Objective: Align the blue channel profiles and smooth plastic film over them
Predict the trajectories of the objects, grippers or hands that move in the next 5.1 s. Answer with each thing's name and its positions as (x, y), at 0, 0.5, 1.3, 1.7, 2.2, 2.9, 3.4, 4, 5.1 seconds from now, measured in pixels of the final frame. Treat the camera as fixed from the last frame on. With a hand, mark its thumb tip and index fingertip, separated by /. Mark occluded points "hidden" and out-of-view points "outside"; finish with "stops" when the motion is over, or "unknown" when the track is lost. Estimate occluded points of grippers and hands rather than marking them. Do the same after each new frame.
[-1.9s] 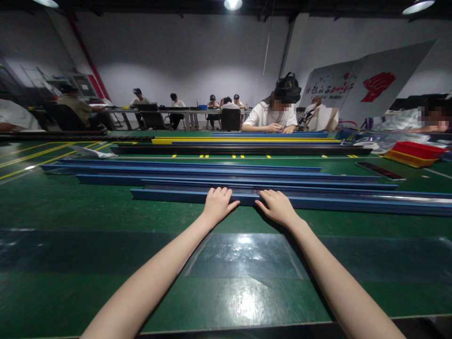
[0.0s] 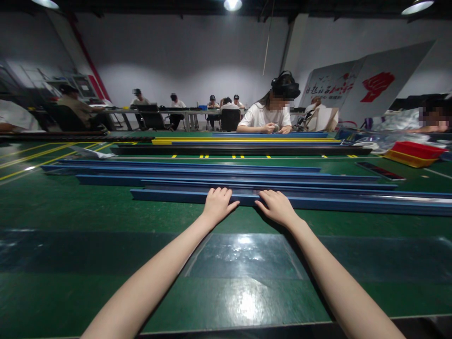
long blue channel profile: (311, 201) (311, 201) (311, 200) (309, 200) (315, 200) stops
right hand: (257, 202)/(258, 198) (256, 201)/(258, 197) (255, 198)/(256, 199) (257, 198)/(258, 199) (268, 198)/(270, 200) (252, 198)/(257, 199) (256, 197)/(259, 198) (266, 198)/(271, 200) (253, 202)/(256, 199)

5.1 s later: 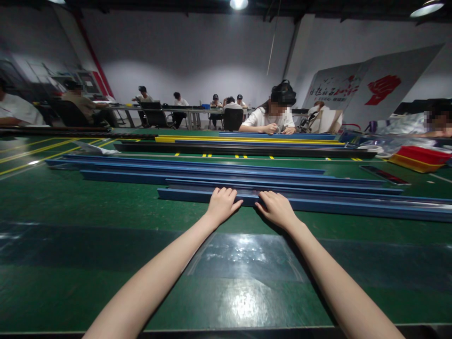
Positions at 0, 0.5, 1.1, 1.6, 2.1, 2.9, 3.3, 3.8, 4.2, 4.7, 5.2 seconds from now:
left hand: (242, 201)/(235, 197) (241, 201)/(235, 197) (241, 201)/(235, 196) (241, 201)/(235, 196) (241, 201)/(235, 197) (240, 199)/(235, 198) (241, 200)/(236, 197) (243, 201)/(234, 198) (243, 201)/(234, 197) (244, 200)/(233, 198) (226, 200)/(220, 196)
right hand: (257, 203)/(259, 200) (257, 203)/(259, 199) (257, 204)/(259, 200) (257, 203)/(259, 199) (256, 201)/(259, 200) (255, 198)/(259, 200) (259, 198)/(263, 201) (266, 200)/(269, 203) (265, 201)/(268, 203) (265, 201)/(267, 202) (255, 198)/(256, 199)

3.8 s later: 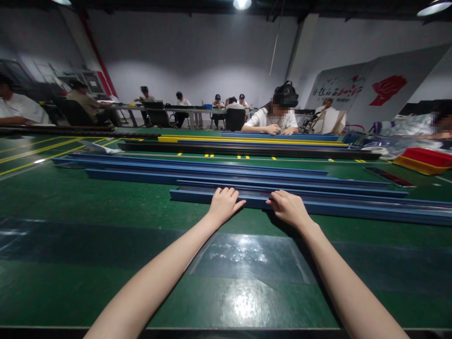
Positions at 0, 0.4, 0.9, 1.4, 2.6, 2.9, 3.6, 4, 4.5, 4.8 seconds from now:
long blue channel profile: (331, 207) (331, 208) (330, 207) (326, 206) (319, 205) (320, 206) (318, 206) (312, 205) (304, 205) (301, 203)
left hand: (245, 202)/(237, 198) (245, 201)/(237, 198) (246, 200)/(235, 198) (228, 200)/(223, 196) (222, 202)/(219, 198) (221, 201)/(218, 198) (206, 203)/(206, 199) (204, 202)/(206, 200) (199, 200)/(203, 200) (193, 200)/(197, 199)
right hand: (268, 201)/(272, 203) (267, 201)/(271, 204) (267, 201)/(270, 203) (257, 199)/(258, 200) (242, 200)/(245, 199) (240, 200)/(245, 200) (240, 203)/(245, 203) (237, 201)/(240, 201) (226, 198)/(229, 199) (223, 198)/(226, 199)

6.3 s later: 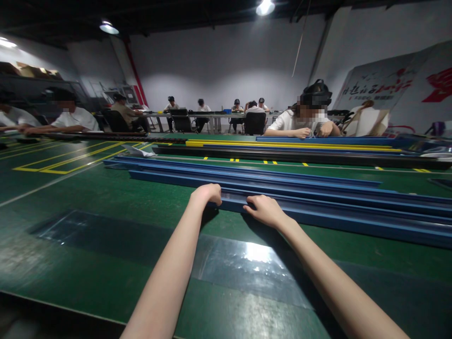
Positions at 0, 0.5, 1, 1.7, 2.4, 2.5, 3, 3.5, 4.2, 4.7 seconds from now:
long blue channel profile: (347, 219) (343, 219) (359, 221) (385, 225) (387, 227) (383, 227) (367, 224) (352, 221) (328, 217) (315, 215)
left hand: (218, 206)/(218, 202) (217, 206)/(218, 202) (246, 210)/(247, 209) (291, 217)/(287, 213) (284, 215)/(280, 213) (280, 214)/(275, 212) (255, 211)/(251, 209) (284, 214)/(280, 210) (262, 210)/(260, 207) (276, 213)/(274, 207)
right hand: (245, 206)/(248, 208) (238, 206)/(242, 207) (259, 209)/(261, 209) (310, 214)/(307, 218) (304, 214)/(302, 217) (299, 213)/(297, 216) (313, 215)/(314, 218) (298, 212)/(298, 214) (317, 216)/(319, 218) (299, 212)/(301, 215)

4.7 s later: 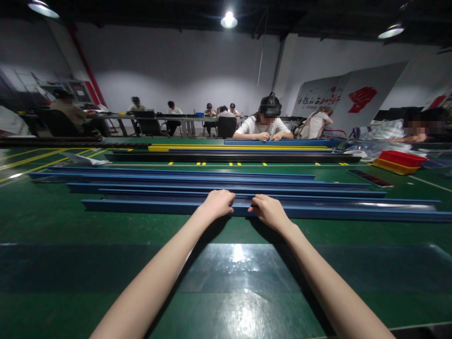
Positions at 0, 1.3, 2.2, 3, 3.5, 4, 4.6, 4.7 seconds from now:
long blue channel profile: (263, 208) (240, 206) (229, 203) (225, 201) (223, 200) (223, 192) (229, 188) (230, 188)
left hand: (232, 211)/(231, 206) (231, 208)/(231, 207) (217, 204)/(217, 204) (212, 191)/(210, 187) (212, 191)/(209, 189) (209, 185)/(209, 183) (208, 181)/(206, 181) (208, 181)/(206, 181)
right hand: (250, 207)/(253, 209) (250, 208)/(254, 208) (261, 204)/(267, 204) (258, 194)/(261, 186) (259, 192)/(263, 193) (255, 185)/(259, 187) (252, 183)/(255, 184) (253, 183)/(255, 184)

